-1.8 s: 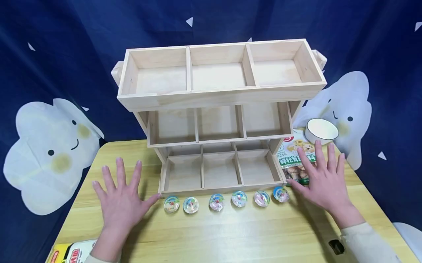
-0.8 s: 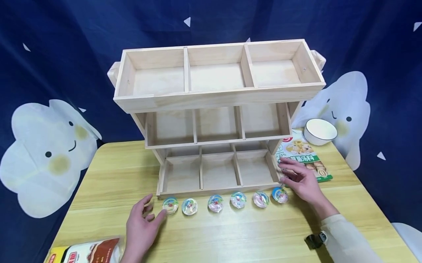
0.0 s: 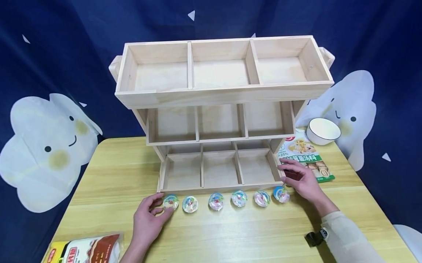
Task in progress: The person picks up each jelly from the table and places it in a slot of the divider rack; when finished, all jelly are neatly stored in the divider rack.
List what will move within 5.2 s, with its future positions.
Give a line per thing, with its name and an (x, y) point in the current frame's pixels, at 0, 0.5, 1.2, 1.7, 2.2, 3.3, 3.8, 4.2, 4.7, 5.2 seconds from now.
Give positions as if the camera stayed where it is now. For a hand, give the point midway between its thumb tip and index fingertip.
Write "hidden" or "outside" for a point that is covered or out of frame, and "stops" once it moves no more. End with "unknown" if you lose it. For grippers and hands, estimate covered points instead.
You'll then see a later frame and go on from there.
yellow jelly cup with colorful lid: (171, 202) (171, 202) (171, 203) (171, 203) (169, 204) (173, 180) (183, 165) (186, 162) (190, 161) (193, 162)
left hand: (167, 203) (170, 206) (172, 206) (172, 207) (171, 207) (174, 184) (183, 168) (187, 165) (191, 165) (193, 164)

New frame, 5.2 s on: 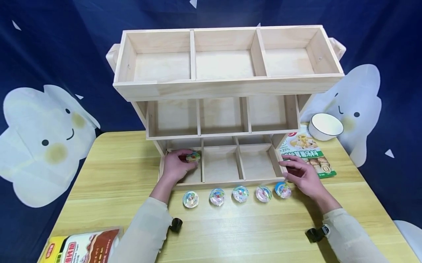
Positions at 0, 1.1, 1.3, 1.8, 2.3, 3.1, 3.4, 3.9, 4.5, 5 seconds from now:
left hand: (193, 160) (194, 159) (193, 159) (188, 159) (182, 164) (182, 186) (183, 194) (186, 199) (190, 202) (191, 203)

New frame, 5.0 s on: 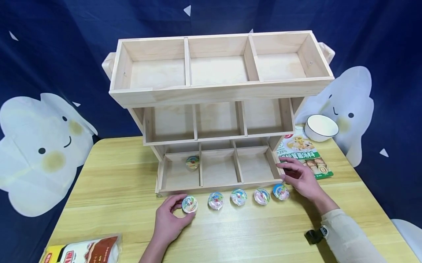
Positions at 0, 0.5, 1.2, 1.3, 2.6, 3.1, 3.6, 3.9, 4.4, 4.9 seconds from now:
pale yellow jelly cup with colorful lid: (189, 205) (189, 204) (189, 204) (189, 204) (186, 174) (189, 173) (191, 175) stops
left hand: (189, 207) (190, 208) (191, 208) (190, 207) (186, 177) (189, 175) stops

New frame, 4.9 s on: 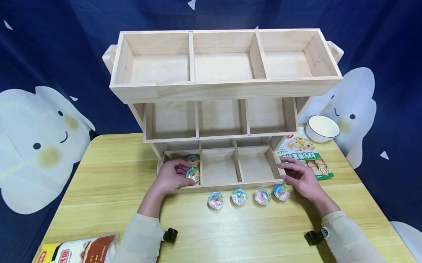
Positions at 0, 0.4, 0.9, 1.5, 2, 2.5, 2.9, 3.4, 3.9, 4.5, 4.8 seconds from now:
pink jelly cup with colorful lid: (215, 200) (215, 200) (215, 200) (215, 200) (215, 200) (215, 200) (216, 201) (216, 202) (216, 203) (217, 191) (219, 180)
left hand: (191, 176) (187, 173) (187, 175) (200, 202) (208, 206) (215, 205) (220, 205) (220, 207) (219, 207) (220, 196) (222, 184)

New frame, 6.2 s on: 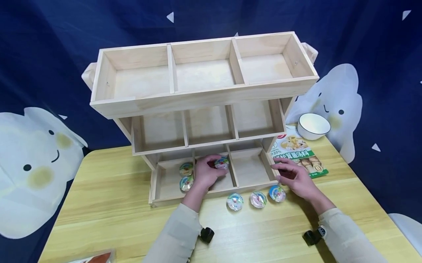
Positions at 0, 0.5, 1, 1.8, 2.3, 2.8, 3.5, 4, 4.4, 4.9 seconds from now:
left hand: (224, 166) (224, 167) (224, 167) (221, 165) (220, 165) (219, 175) (225, 202) (230, 208) (234, 206) (237, 206)

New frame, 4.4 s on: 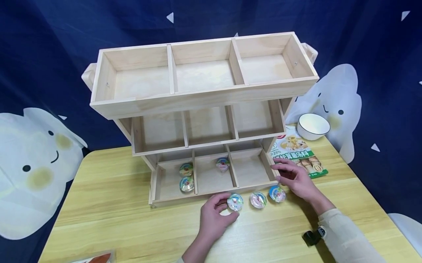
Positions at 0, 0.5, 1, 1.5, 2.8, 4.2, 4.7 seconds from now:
whitish jelly cup with colorful lid: (235, 202) (236, 202) (236, 202) (237, 204) (221, 176) (224, 174) (225, 177)
left hand: (234, 206) (237, 206) (238, 207) (239, 209) (222, 181) (224, 178) (226, 180)

